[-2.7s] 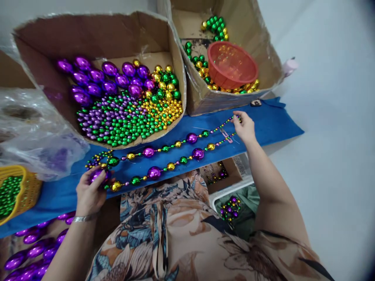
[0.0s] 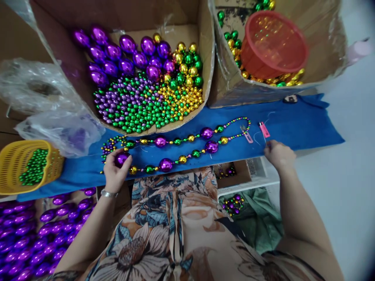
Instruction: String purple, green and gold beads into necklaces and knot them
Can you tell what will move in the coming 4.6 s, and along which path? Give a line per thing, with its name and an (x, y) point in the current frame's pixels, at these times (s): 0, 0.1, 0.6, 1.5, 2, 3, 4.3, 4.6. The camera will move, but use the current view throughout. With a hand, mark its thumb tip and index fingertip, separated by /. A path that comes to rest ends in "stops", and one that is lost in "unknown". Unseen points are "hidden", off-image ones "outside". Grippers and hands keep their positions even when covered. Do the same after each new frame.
pink lighter: (264, 130) (264, 130) (264, 130) (271, 133) (275, 139) stops
long beading needle with thread: hidden hidden (213, 153) (201, 152) (196, 147) (183, 150) (185, 147) (188, 149)
left hand: (132, 157)/(124, 149) (136, 158)/(128, 148) (193, 162)/(203, 155) (194, 156)/(200, 152) (190, 152)/(192, 149) (181, 155)/(183, 153) (181, 158)/(186, 148) (183, 159)/(188, 150)
right hand: (267, 147)/(268, 144) (266, 147)/(268, 143) (224, 160)/(218, 156) (270, 136)/(273, 134) (261, 146)/(259, 147) (188, 152)/(185, 151) (185, 153)/(184, 143) (191, 148)/(189, 146)

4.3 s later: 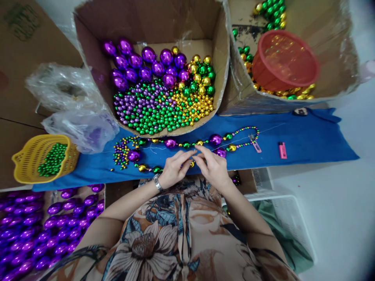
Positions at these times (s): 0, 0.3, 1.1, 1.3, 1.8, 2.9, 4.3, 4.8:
pink thread snips: (255, 144) (255, 144) (255, 144) (255, 142) (271, 139) (265, 141) (265, 151) (265, 151)
long beading needle with thread: (196, 151) (198, 153) (198, 147) (197, 146) (197, 146) (197, 149) (200, 168) (203, 170)
left hand: (190, 162)/(196, 152) (193, 163)/(198, 155) (193, 160)/(195, 147) (193, 160)/(195, 147) (193, 160)/(195, 148) (194, 163)/(196, 150) (200, 174)/(206, 167) (203, 176)/(206, 167)
right hand: (195, 157)/(195, 147) (201, 152)/(199, 151) (264, 146)/(265, 144) (254, 146)/(257, 140) (271, 143)/(276, 139) (264, 140)/(264, 137) (229, 164)/(221, 155) (214, 175)/(205, 173)

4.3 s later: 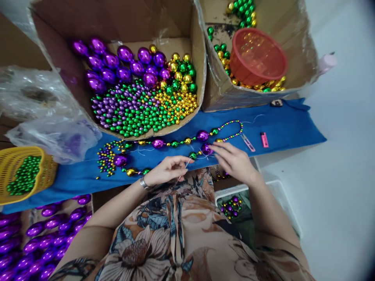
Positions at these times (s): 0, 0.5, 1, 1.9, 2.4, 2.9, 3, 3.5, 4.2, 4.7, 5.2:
long beading needle with thread: (187, 165) (192, 167) (243, 132) (197, 134) (199, 134) (197, 152) (202, 151) (221, 149) (219, 148) stops
left hand: (188, 171)/(194, 163) (191, 172)/(195, 163) (192, 166)/(196, 159) (188, 162)/(196, 158) (191, 145)/(191, 147) (191, 142)/(190, 141) (188, 140)/(188, 141) (183, 138)/(188, 142) (182, 138)/(188, 141) (178, 137)/(187, 140) (178, 137)/(187, 140)
right hand: (215, 158)/(208, 150) (202, 170)/(194, 169) (246, 132)/(244, 126) (203, 143)/(204, 128) (203, 147)/(206, 131) (195, 155)/(199, 139) (205, 153)/(206, 139) (236, 155)/(233, 150) stops

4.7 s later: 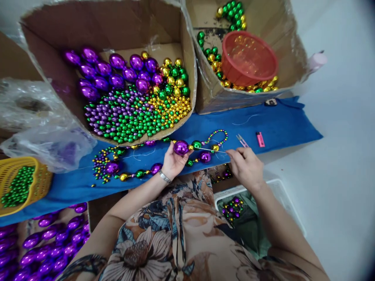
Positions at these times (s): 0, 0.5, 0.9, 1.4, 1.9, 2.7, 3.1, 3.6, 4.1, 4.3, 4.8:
long beading needle with thread: (213, 150) (212, 150) (211, 151) (208, 153) (206, 153) (206, 152) (207, 155) (206, 156) stops
right hand: (232, 155)/(227, 151) (231, 156)/(225, 151) (232, 155)/(224, 151) (229, 159)/(221, 154) (227, 162)/(218, 156) (226, 159)/(222, 155) (229, 161)/(223, 157) (227, 164)/(221, 159) (227, 161)/(221, 158) (228, 162)/(221, 158) (230, 164)/(221, 159)

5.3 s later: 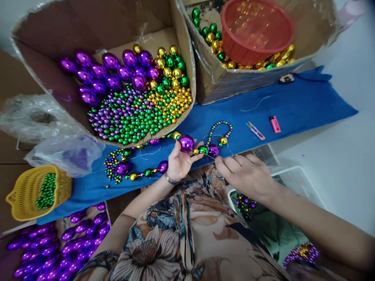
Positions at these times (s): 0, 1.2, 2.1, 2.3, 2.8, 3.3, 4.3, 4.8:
left hand: (176, 139)/(189, 139) (173, 140)/(187, 138) (173, 139)/(188, 136) (175, 139)/(189, 137) (187, 144)/(188, 141) (189, 147)/(186, 142) stops
right hand: (228, 163)/(221, 160) (237, 165)/(220, 161) (227, 164)/(218, 159) (225, 165)/(216, 159) (218, 161)/(214, 158) (222, 164)/(214, 159) (219, 160)/(213, 157) (219, 159)/(214, 156)

